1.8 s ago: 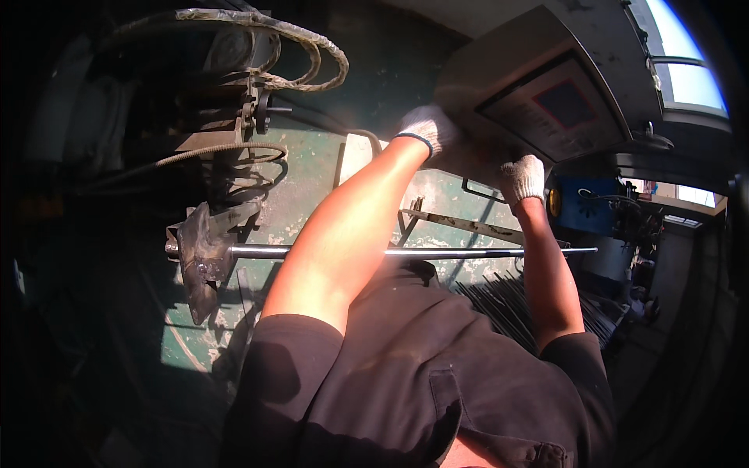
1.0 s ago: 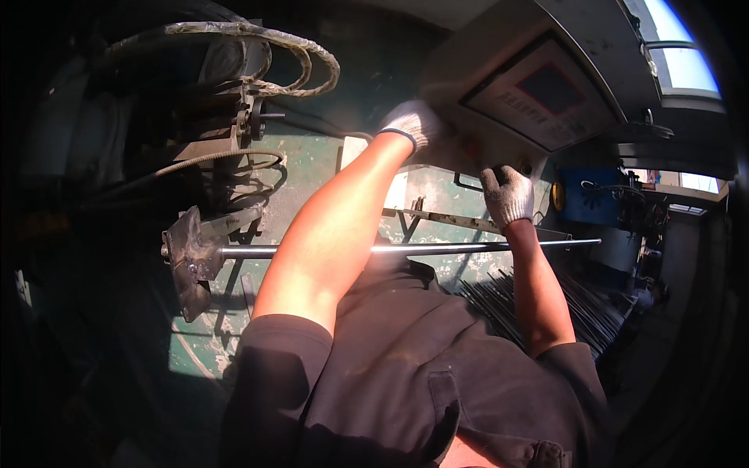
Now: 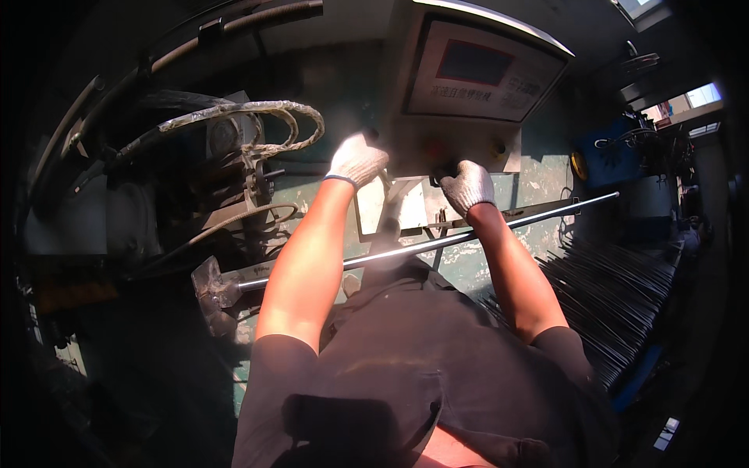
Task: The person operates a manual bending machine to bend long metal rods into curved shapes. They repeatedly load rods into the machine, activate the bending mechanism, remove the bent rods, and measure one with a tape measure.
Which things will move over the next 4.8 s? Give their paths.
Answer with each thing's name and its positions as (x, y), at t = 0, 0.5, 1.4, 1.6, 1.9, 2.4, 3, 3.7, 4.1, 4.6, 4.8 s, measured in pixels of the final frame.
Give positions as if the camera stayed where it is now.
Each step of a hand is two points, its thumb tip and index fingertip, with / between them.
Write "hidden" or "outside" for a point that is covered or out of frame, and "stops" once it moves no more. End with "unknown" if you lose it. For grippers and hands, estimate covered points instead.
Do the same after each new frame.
left hand: (378, 157)/(380, 153) (377, 205)/(363, 197) (369, 196)/(363, 198) (374, 195)/(366, 197) (370, 198)/(363, 196) (380, 203)/(377, 199) (394, 204)/(389, 202) stops
right hand: (449, 179)/(459, 179) (445, 177)/(452, 175) (448, 174)/(453, 169) (447, 173)/(454, 168) (446, 171)/(455, 161) (446, 155)/(449, 156) (448, 153)/(439, 151) (443, 159)/(445, 160) (445, 157)/(452, 157) (446, 155)/(448, 155) (453, 156)/(458, 154)

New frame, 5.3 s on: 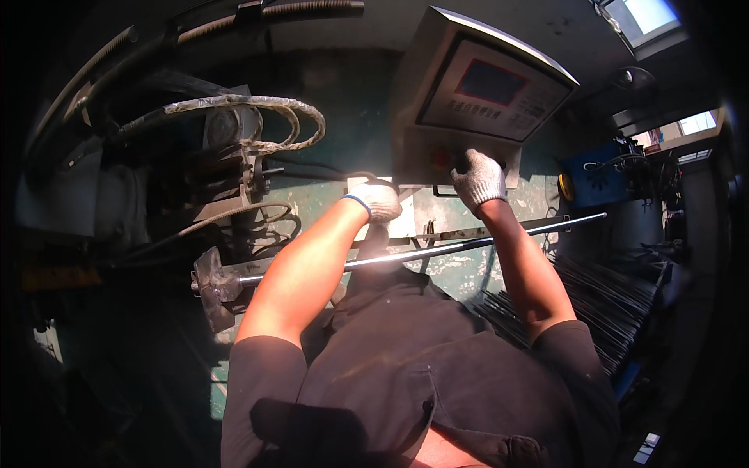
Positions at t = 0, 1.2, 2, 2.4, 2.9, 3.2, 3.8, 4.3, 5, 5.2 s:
left hand: (387, 211)/(380, 208) (384, 207)/(380, 205) (384, 193)/(384, 192) (381, 193)/(382, 192) (381, 192)/(382, 192) (384, 191)/(386, 190) (391, 189)/(389, 194) stops
right hand: (455, 167)/(464, 163) (442, 171)/(440, 163) (453, 164)/(457, 165) (447, 166)/(459, 164) (454, 163)/(461, 164) (449, 163)/(452, 164) (457, 165)/(461, 166) (457, 152)/(462, 149) (465, 156)/(469, 159) (462, 156)/(468, 157)

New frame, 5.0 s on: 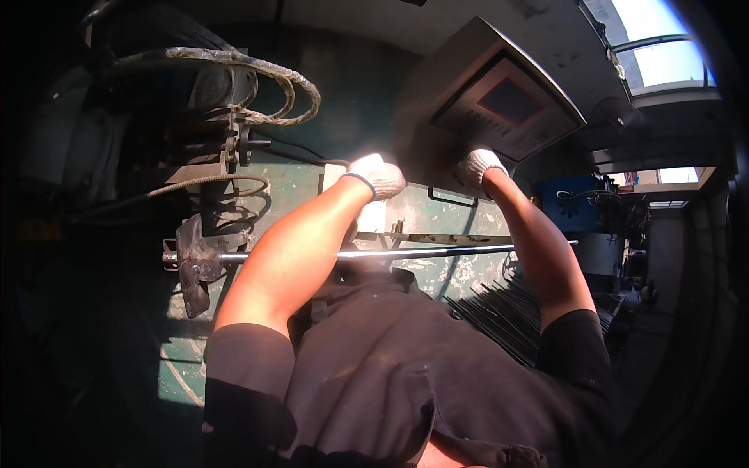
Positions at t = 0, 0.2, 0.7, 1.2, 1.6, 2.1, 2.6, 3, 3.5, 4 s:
left hand: (386, 185)/(383, 188) (387, 185)/(384, 187) (386, 190)/(382, 193) (385, 186)/(381, 188) (386, 185)/(382, 189) (384, 187)/(382, 191) (386, 187)/(383, 191) (390, 187)/(384, 193) (385, 189)/(382, 193) (368, 179)/(371, 177)
right hand: (461, 167)/(463, 170) (463, 166)/(466, 168) (449, 178)/(451, 185) (462, 167)/(466, 166) (452, 177)/(455, 183) (451, 171)/(459, 169) (454, 170)/(462, 162) (462, 179)/(467, 179) (462, 175)/(472, 171) (481, 230)/(481, 232)

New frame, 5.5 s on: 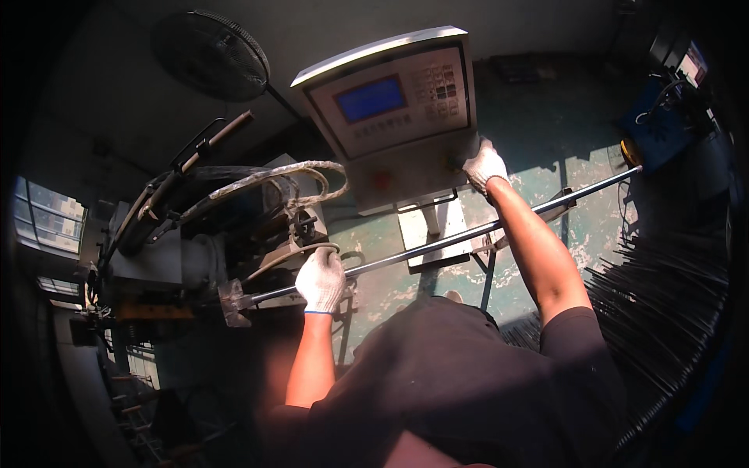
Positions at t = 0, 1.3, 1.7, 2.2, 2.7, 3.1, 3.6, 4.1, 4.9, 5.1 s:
left hand: (332, 254)/(332, 252) (333, 252)/(332, 252) (333, 251)/(333, 251) (332, 251)/(331, 252) (333, 253)/(333, 253) (353, 284)/(342, 268) (325, 353)/(328, 349) (304, 385)/(310, 384) (234, 410)/(239, 409) (224, 415)/(229, 414)
right hand: (464, 159)/(484, 140) (455, 79)/(446, 28) (463, 65)/(448, 28) (452, 72)/(448, 29) (469, 73)/(449, 28) (431, 142)/(428, 114) (356, 259)/(345, 241) (335, 262)/(332, 248) (224, 346)/(225, 341) (217, 359)/(220, 354)

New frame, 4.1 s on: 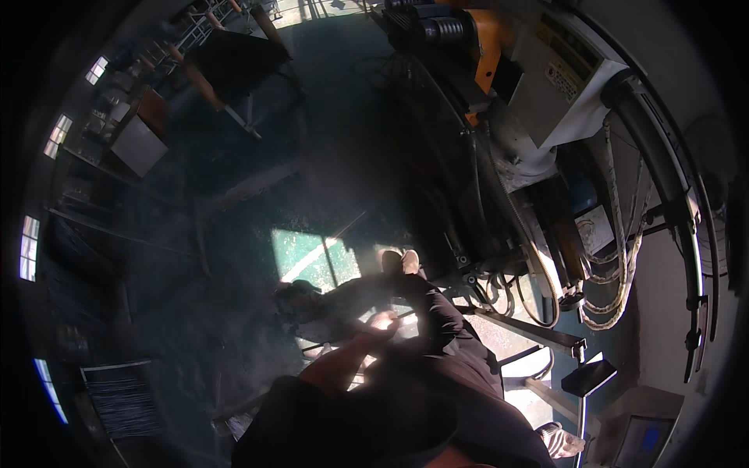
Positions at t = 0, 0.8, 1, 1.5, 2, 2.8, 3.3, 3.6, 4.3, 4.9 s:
left hand: (397, 322)/(396, 324) (309, 194)/(309, 197) (287, 167)/(289, 171) (248, 142)/(251, 147) (233, 100)/(236, 105) (230, 91)/(233, 95) (232, 86)/(235, 90) (236, 87)/(239, 89) (252, 61)/(255, 62) (252, 54)/(257, 53)
right hand: (574, 407)/(588, 412) (411, 175)/(415, 173) (377, 153)/(384, 154) (297, 88)/(305, 86) (276, 57)/(282, 51) (282, 56)/(285, 58) (266, 62)/(274, 64) (264, 62)/(272, 67) (251, 60)/(251, 66) (275, 88)/(282, 90)

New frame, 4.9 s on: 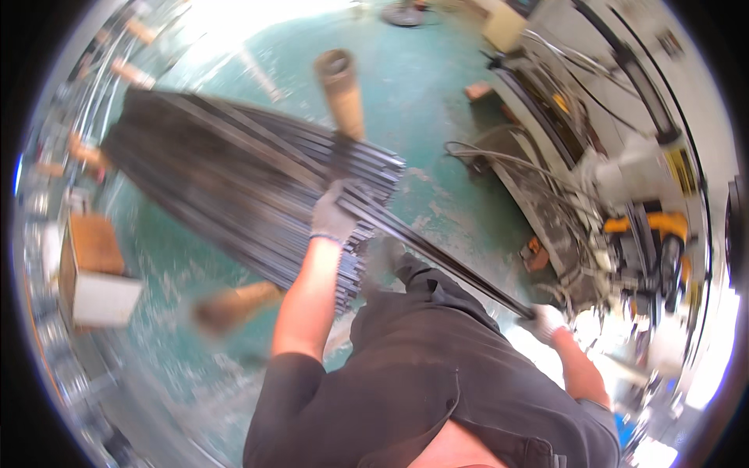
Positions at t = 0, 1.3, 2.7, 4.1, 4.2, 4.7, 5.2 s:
bunch of long dark metal rods: (360, 207) (613, 243) (627, 226) (627, 223) (629, 225) (628, 219) (613, 214)
left hand: (339, 181)/(355, 180) (571, 91)/(577, 94) (593, 134)/(595, 142) (598, 139)/(603, 146) (594, 133)/(600, 141) (599, 144)/(602, 150) (594, 134)/(597, 139)
right hand: (521, 319)/(529, 317) (622, 302)/(620, 299) (640, 272)/(641, 273) (650, 285)/(640, 279) (650, 292)/(641, 282) (652, 292)/(642, 284) (606, 298)/(614, 298)

